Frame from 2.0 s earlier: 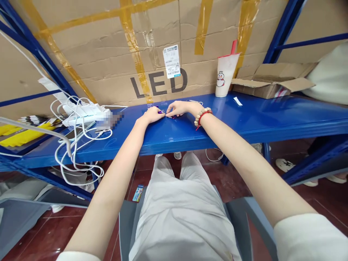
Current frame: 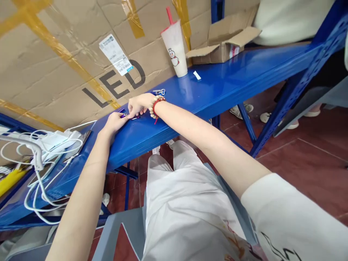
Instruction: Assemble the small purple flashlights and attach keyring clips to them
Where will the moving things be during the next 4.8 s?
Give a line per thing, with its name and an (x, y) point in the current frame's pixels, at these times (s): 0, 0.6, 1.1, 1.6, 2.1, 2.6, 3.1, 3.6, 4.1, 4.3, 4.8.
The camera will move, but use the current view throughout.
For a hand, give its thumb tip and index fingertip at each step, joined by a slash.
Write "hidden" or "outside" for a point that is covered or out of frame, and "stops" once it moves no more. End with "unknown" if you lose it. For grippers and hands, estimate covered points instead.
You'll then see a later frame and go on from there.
left hand: (131, 116)/(125, 122) (130, 117)/(127, 124) (130, 117)/(129, 123) (130, 117)/(129, 123) (130, 117)/(130, 123) (131, 118)/(131, 122) (132, 120)/(132, 120) (132, 119)/(131, 122) (132, 119)/(130, 122) (132, 119)/(130, 122) (131, 117)/(127, 122)
right hand: (129, 119)/(136, 117) (131, 120)/(136, 118) (134, 116)/(137, 115) (137, 112)/(139, 112) (136, 113)/(138, 112) (137, 115)/(138, 113) (136, 118)/(138, 112) stops

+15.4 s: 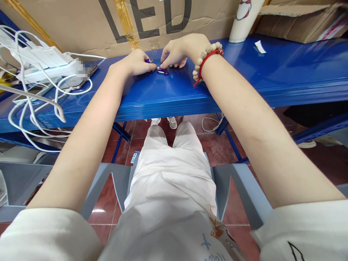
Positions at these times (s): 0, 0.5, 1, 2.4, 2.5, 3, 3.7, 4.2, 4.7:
left hand: (159, 70)/(150, 74) (153, 65)/(149, 73) stops

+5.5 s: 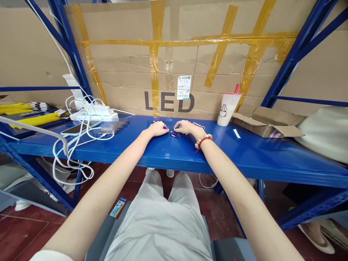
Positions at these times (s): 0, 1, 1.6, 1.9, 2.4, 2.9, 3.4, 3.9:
small purple flashlight: (165, 128) (164, 128) (165, 128) (166, 125) (162, 119) stops
left hand: (169, 130)/(164, 134) (169, 129)/(163, 134) (169, 129)/(165, 134) (169, 129)/(165, 132) (170, 119)/(165, 125) (161, 109)/(160, 119) (168, 119)/(163, 122) (168, 121)/(163, 125)
right hand: (175, 131)/(174, 130) (174, 131)/(173, 129) (173, 130)/(173, 131) (171, 128)/(172, 129) (170, 120)/(171, 121) (171, 130)/(176, 131) (173, 137)/(171, 135) (170, 129)/(171, 130)

